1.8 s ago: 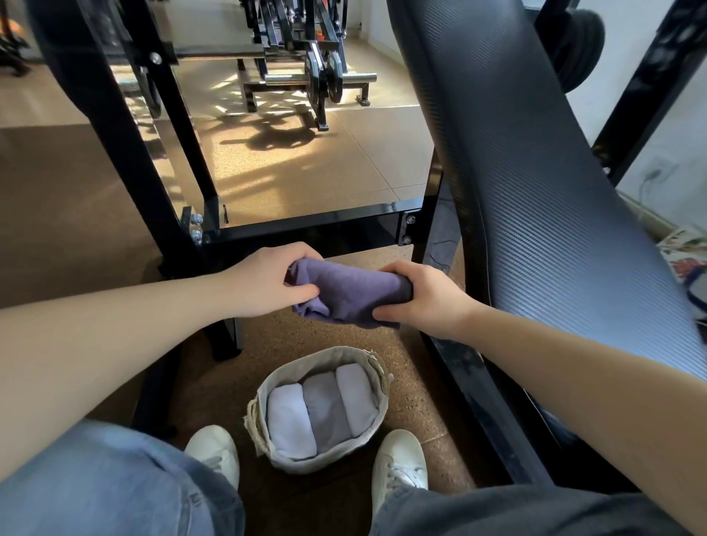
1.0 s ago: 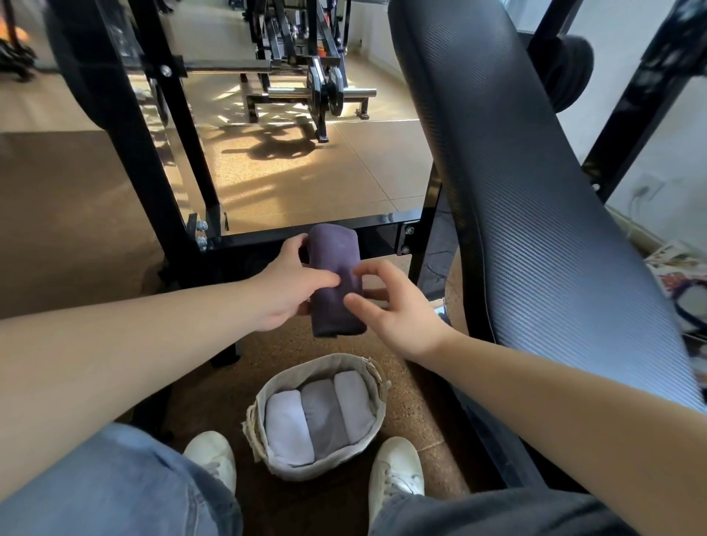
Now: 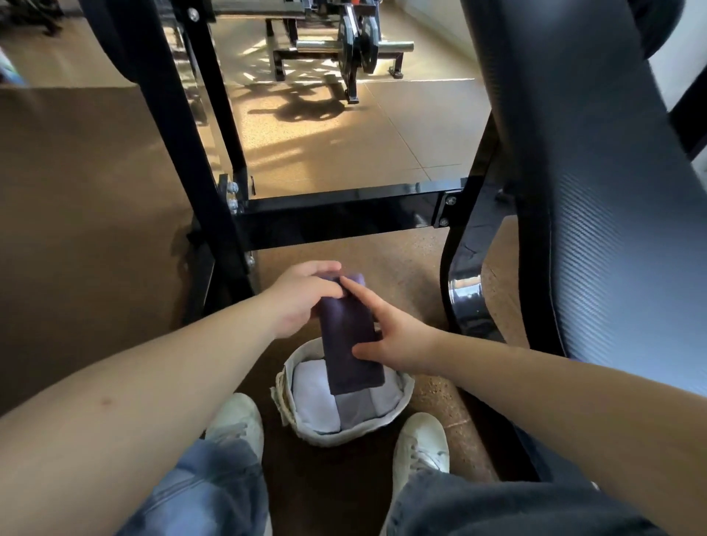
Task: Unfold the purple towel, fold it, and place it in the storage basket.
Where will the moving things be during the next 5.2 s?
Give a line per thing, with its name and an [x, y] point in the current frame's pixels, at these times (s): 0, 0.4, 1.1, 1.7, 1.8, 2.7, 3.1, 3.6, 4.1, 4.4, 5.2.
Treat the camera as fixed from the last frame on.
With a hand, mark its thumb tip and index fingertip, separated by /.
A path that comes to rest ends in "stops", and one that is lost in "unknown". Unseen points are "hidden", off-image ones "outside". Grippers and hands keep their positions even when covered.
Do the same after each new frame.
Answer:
rolled purple towel: [350, 334] [344, 371] [337, 385] [344, 383] [346, 383] [332, 382] [329, 392] [321, 391] [326, 393] [326, 394] [339, 396]
left hand: [339, 296]/[344, 266] [319, 328]/[324, 314] [307, 415]/[323, 389] [309, 416]/[321, 386] [310, 415]/[319, 385] [312, 415]/[325, 390] [300, 418]/[319, 389] [323, 391]/[314, 386] [326, 400]/[318, 349] [325, 401]/[319, 350] [324, 340]/[331, 306]
right hand: [354, 348]/[343, 274] [352, 380]/[341, 324] [346, 398]/[338, 346] [356, 394]/[349, 347] [360, 394]/[351, 347] [345, 397]/[338, 351] [342, 396]/[332, 357] [329, 400]/[328, 357] [335, 421]/[328, 363] [336, 420]/[327, 358] [379, 337]/[368, 287]

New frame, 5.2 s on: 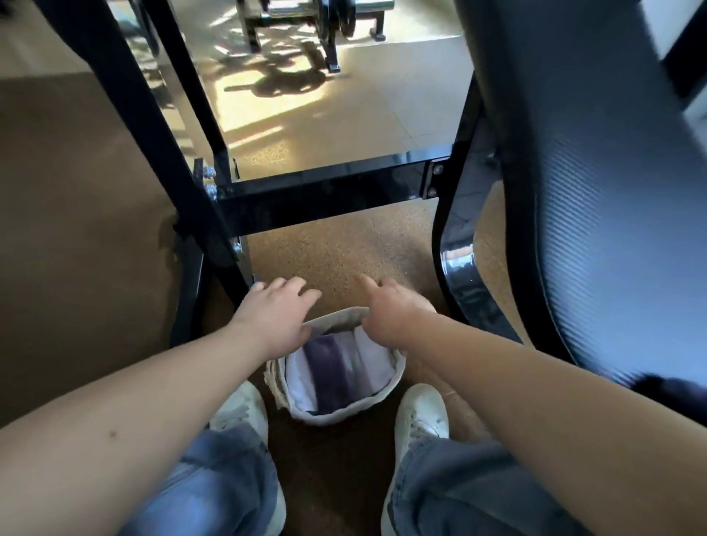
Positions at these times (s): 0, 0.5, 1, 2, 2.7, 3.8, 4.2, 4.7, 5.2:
purple towel with lettering: [674, 395] [674, 395] [674, 395] [594, 324] [588, 320] [529, 307] [520, 295] [542, 285] [551, 308]
left hand: [315, 320]/[320, 287] [400, 260]/[418, 206] [622, 299]/[646, 251] [693, 317]/outside outside/[676, 249] outside [648, 144]/[609, 158] outside/[667, 151] [609, 215]/[631, 212]
right hand: [369, 314]/[355, 264] [475, 262]/[456, 200] [689, 359]/[675, 295] outside outside outside outside outside outside

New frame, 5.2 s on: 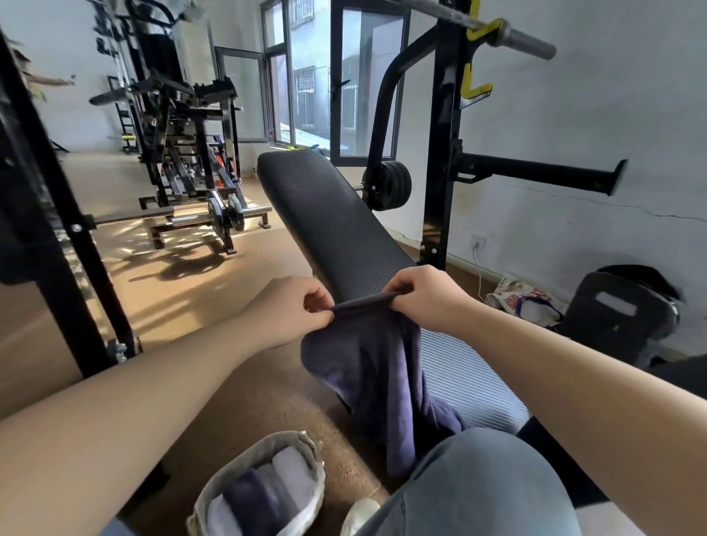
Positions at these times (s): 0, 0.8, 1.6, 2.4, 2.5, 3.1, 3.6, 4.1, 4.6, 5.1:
purple towel with lettering: [376, 376] [376, 376] [372, 354] [392, 339] [400, 334] [422, 288] [415, 304] [413, 314] [434, 282] [446, 266]
left hand: [333, 315]/[333, 312] [337, 318]/[330, 321] [333, 296]/[342, 293] [334, 288]/[330, 288] [328, 274]/[335, 273] [323, 123]/[332, 145] [331, 125]/[338, 140] [326, 151]/[336, 167] [348, 84]/[358, 108] [358, 44]/[358, 52]
right hand: [398, 298]/[382, 297] [387, 299]/[369, 297] [391, 263]/[381, 258] [466, 206]/[459, 201] [481, 196]/[472, 190] [588, 89]/[579, 102] [553, 176]/[512, 156] [516, 176]/[506, 179] [601, 84]/[581, 101] [657, 32]/[646, 34]

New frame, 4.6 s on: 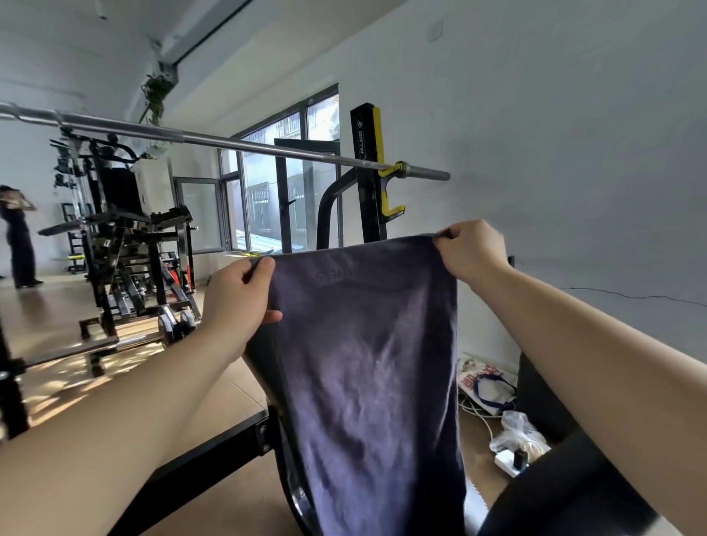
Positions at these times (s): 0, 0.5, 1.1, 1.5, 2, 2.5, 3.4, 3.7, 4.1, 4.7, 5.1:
purple towel with lettering: [370, 387] [376, 372] [356, 373] [341, 391] [327, 396] [310, 398] [321, 396] [331, 409] [331, 409] [317, 400] [315, 394]
left hand: [265, 254]/[275, 268] [268, 232]/[270, 233] [254, 246]/[259, 247] [239, 278]/[242, 278] [228, 304]/[227, 304] [214, 315]/[212, 314] [226, 330]/[223, 315] [242, 331]/[242, 316] [296, 365]/[302, 350] [339, 434]/[349, 419] [348, 534]/[356, 500]
right hand: [444, 236]/[436, 246] [464, 209]/[457, 210] [418, 221]/[409, 224] [368, 254]/[359, 255] [333, 278]/[327, 278] [311, 291]/[307, 290] [302, 309]/[306, 301] [315, 317]/[320, 305] [346, 363]/[349, 348] [404, 426]/[401, 425] [422, 438]/[415, 434]

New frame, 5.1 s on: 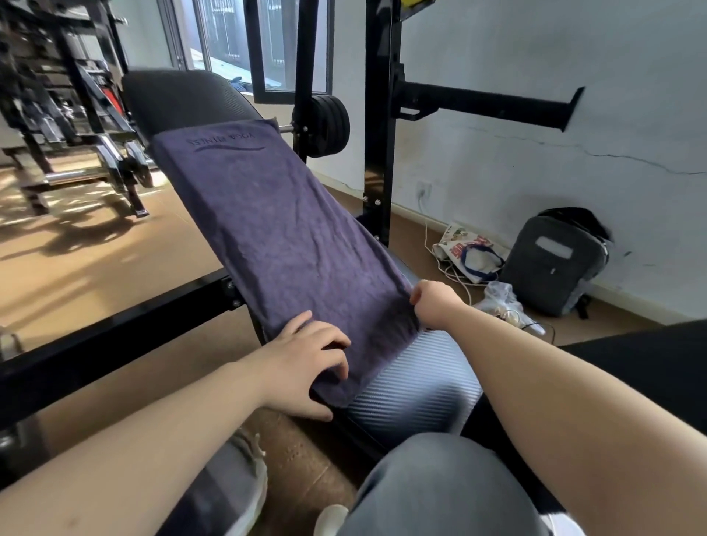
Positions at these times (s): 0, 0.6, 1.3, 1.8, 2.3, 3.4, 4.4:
purple towel with lettering: [293, 252] [291, 240] [316, 269] [311, 264] [308, 249] [294, 257] [272, 213]
left hand: [330, 412]/[341, 375] [339, 343]/[336, 340] [365, 338]/[363, 345] [281, 267]/[284, 269] [216, 204]/[219, 205] [175, 186]/[183, 188] [134, 140]/[134, 138]
right hand: [423, 311]/[413, 306] [441, 291]/[428, 295] [462, 311]/[471, 305] [445, 254]/[424, 240] [385, 172]/[375, 181] [298, 155]/[294, 157] [309, 75]/[311, 81]

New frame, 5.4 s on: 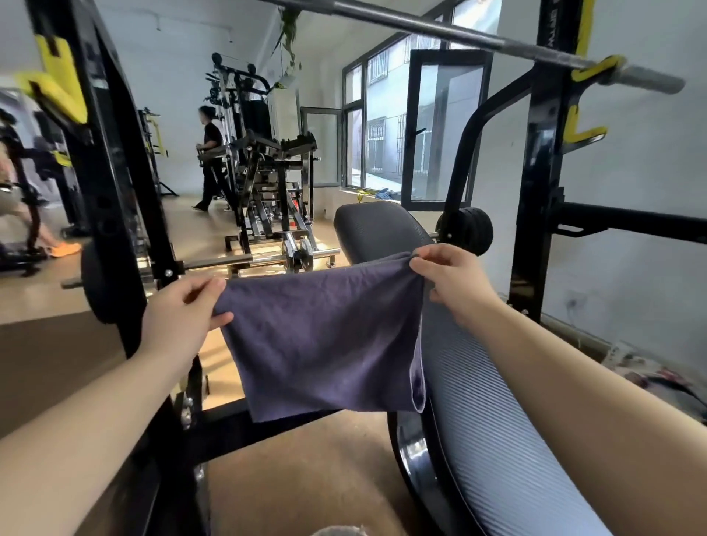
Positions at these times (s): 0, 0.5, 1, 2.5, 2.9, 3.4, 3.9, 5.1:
purple towel with lettering: [328, 339] [313, 394] [307, 405] [314, 432] [340, 443] [352, 458] [348, 466] [344, 453]
left hand: [216, 274]/[221, 272] [224, 331]/[224, 332] [227, 361]/[229, 361] [283, 383]/[282, 383] [324, 386]/[323, 383] [342, 399]/[340, 389] [325, 377]/[342, 387] [298, 414]/[305, 405]
right hand: [414, 261]/[414, 258] [395, 319]/[388, 313] [379, 341]/[374, 337] [344, 375]/[345, 377] [343, 381]/[342, 381] [351, 402]/[344, 392] [343, 408]/[346, 394] [365, 401]/[355, 392]

